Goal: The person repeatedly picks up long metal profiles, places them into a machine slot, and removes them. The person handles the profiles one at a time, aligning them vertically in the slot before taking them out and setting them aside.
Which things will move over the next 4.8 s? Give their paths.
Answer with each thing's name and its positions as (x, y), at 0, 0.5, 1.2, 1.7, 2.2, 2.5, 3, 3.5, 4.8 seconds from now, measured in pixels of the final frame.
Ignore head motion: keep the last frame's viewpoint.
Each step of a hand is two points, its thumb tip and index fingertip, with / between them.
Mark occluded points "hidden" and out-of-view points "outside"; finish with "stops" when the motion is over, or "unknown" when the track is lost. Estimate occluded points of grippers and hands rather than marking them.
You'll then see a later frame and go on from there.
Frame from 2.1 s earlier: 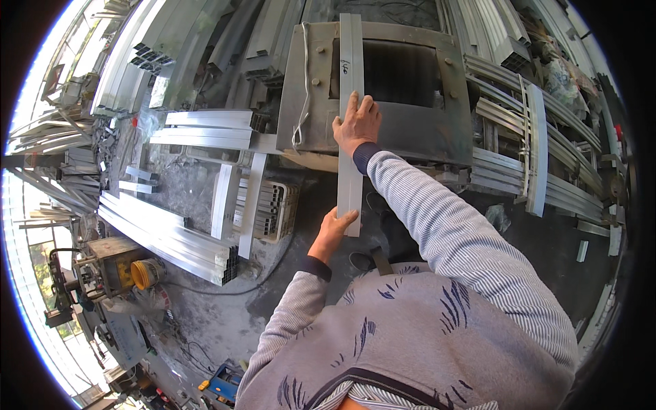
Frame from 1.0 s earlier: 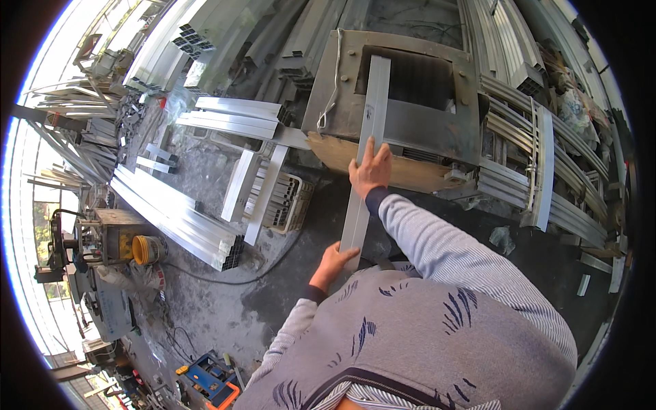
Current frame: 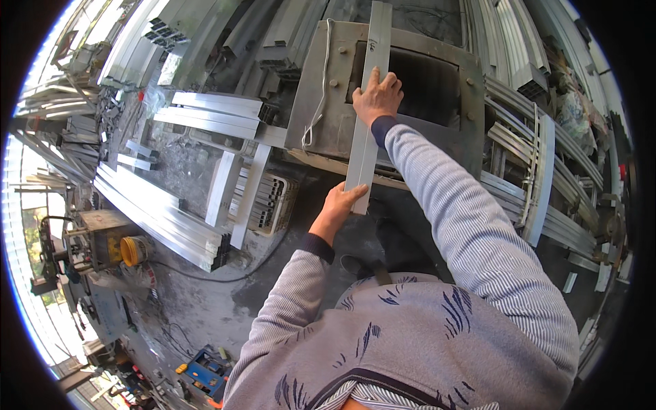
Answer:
pair of silver aluminum profiles: (369, 104) (377, 150) (367, 187) (361, 184) (382, 95) (374, 97) (365, 160) (358, 187) (368, 152)
left hand: (365, 186)/(363, 186) (365, 242)/(358, 236) (358, 269)/(351, 263) (353, 277)/(358, 265) (383, 164)/(362, 154) (377, 183)/(354, 170) (359, 248)/(340, 233) (348, 281)/(331, 269) (360, 245)/(341, 231)
right hand: (361, 90)/(378, 70) (364, 142)/(383, 118) (356, 172)/(378, 146) (361, 165)/(378, 138) (366, 83)/(379, 52) (361, 95)/(366, 67) (353, 165)/(359, 133) (340, 218)/(348, 187) (353, 168)/(360, 134)

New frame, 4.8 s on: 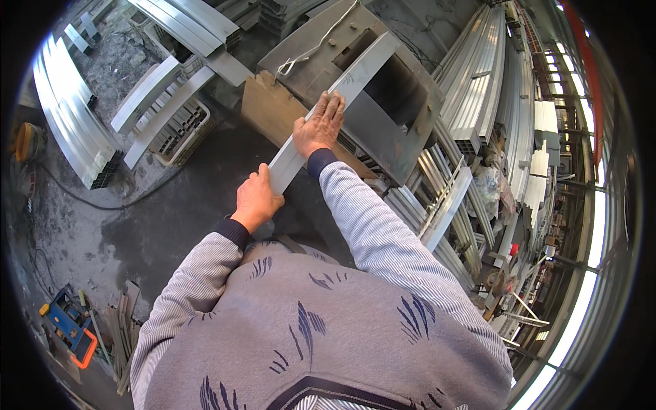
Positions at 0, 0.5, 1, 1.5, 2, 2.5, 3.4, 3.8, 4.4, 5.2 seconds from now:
pair of silver aluminum profiles: (327, 111) (302, 131) (324, 97) (365, 62) (333, 89) (310, 110) (275, 148) (272, 158) (280, 156) (356, 76)
left hand: (277, 196)/(264, 174) (252, 223)/(239, 203) (264, 189)/(251, 168) (318, 130)/(304, 110) (277, 181)/(260, 162) (252, 205)/(236, 187) (230, 239)/(213, 221) (222, 236)/(217, 215) (239, 244)/(240, 241) (318, 133)/(314, 132)
right hand: (303, 119)/(328, 93) (273, 148)/(298, 120) (290, 113)/(317, 88) (342, 64)/(364, 46) (299, 103)/(326, 77) (274, 128)/(301, 100) (266, 165)/(256, 164) (262, 175)/(268, 172) (262, 177)/(291, 156) (342, 66)/(370, 56)

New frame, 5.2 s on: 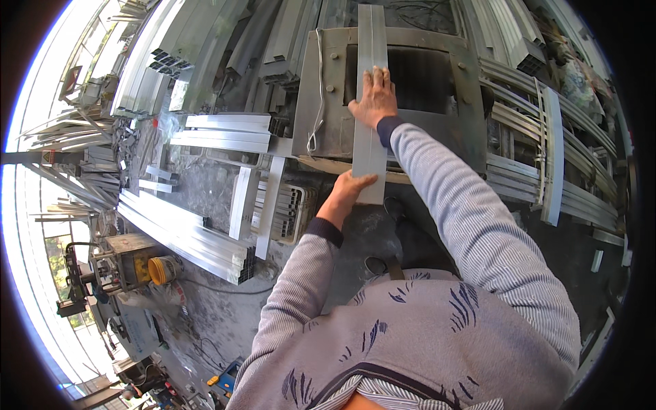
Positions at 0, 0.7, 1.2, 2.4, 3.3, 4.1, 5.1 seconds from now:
pair of silver aluminum profiles: (372, 100) (370, 154) (357, 184) (372, 124) (353, 188) (371, 80) (361, 175)
left hand: (376, 176)/(375, 173) (369, 242)/(368, 234) (356, 278)/(358, 270) (367, 211)/(366, 204) (356, 273)/(357, 263) (368, 147)/(367, 149) (354, 259)/(357, 251)
right hand: (356, 99)/(369, 70) (352, 169)/(364, 137) (341, 214)/(351, 185) (352, 136)/(365, 105) (339, 208)/(348, 176) (353, 80)/(365, 55) (342, 187)/(353, 155)

